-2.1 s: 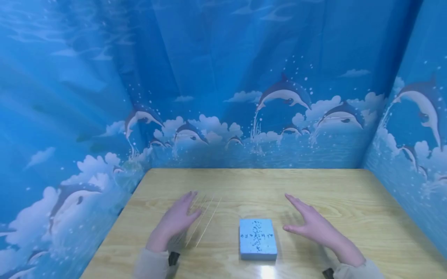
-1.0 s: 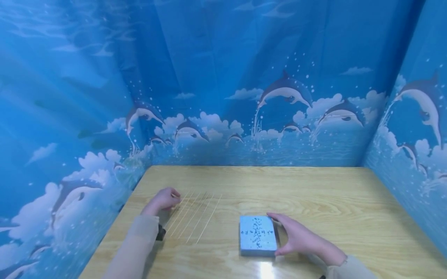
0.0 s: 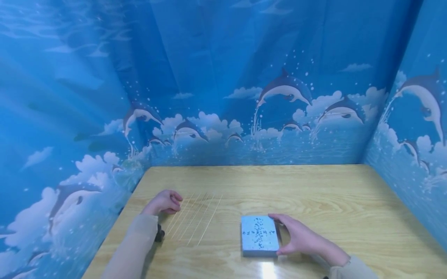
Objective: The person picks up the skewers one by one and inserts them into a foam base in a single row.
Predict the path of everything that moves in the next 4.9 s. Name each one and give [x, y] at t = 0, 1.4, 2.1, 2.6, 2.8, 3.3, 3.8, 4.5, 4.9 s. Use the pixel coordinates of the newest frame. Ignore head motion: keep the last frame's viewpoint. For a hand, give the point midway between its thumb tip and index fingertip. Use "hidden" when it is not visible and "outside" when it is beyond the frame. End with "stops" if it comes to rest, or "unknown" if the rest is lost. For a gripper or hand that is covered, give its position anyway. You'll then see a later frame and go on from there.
thin wooden skewer: [177, 212] [203, 193] [238, 199] [257, 200] [265, 203] [273, 208] [273, 209] [275, 210] [277, 211]
left hand: [180, 206] [204, 189] [238, 198] [258, 202] [265, 204] [275, 209] [275, 209] [277, 212] [279, 214]

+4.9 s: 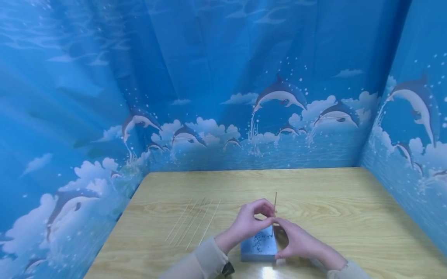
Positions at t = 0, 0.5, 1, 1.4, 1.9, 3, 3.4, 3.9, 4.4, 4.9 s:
left hand: [276, 216] [276, 216] [275, 215] [270, 212] [243, 199] [191, 191] [188, 199] [184, 204] [184, 207] [184, 209]

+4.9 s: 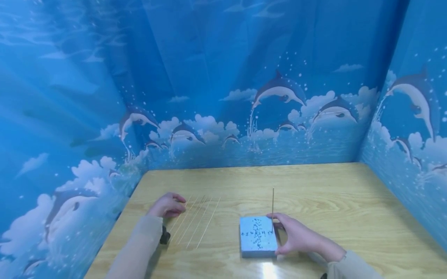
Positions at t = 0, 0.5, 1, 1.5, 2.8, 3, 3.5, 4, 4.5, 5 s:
thin wooden skewer: [179, 217] [179, 217] [179, 211] [194, 200] [251, 199] [256, 201] [262, 206] [267, 207] stops
left hand: [184, 207] [182, 208] [182, 203] [195, 195] [252, 198] [257, 200] [263, 202] [267, 202] stops

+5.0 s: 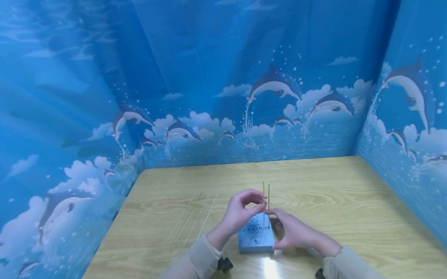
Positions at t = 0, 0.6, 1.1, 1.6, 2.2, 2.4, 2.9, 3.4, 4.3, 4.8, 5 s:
left hand: [265, 201] [266, 202] [265, 202] [265, 203] [266, 205] [266, 205] [265, 204] [248, 194] [202, 183] [189, 194] [186, 196]

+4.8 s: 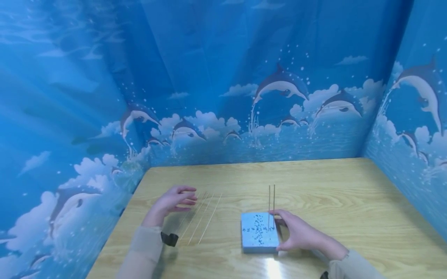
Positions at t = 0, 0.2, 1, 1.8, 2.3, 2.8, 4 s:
thin wooden skewer: [186, 217] [186, 217] [186, 217] [187, 214] [186, 213] [185, 211] [198, 191]
left hand: [193, 192] [191, 195] [190, 200] [191, 204] [190, 206] [188, 205] [198, 188]

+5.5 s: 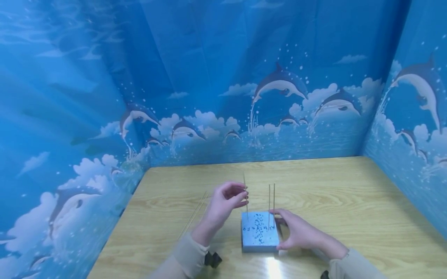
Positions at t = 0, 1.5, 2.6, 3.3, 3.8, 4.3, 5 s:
thin wooden skewer: [246, 197] [264, 207] stops
left hand: [246, 192] [265, 202] [265, 205] [265, 203] [248, 194] [224, 188] [205, 183]

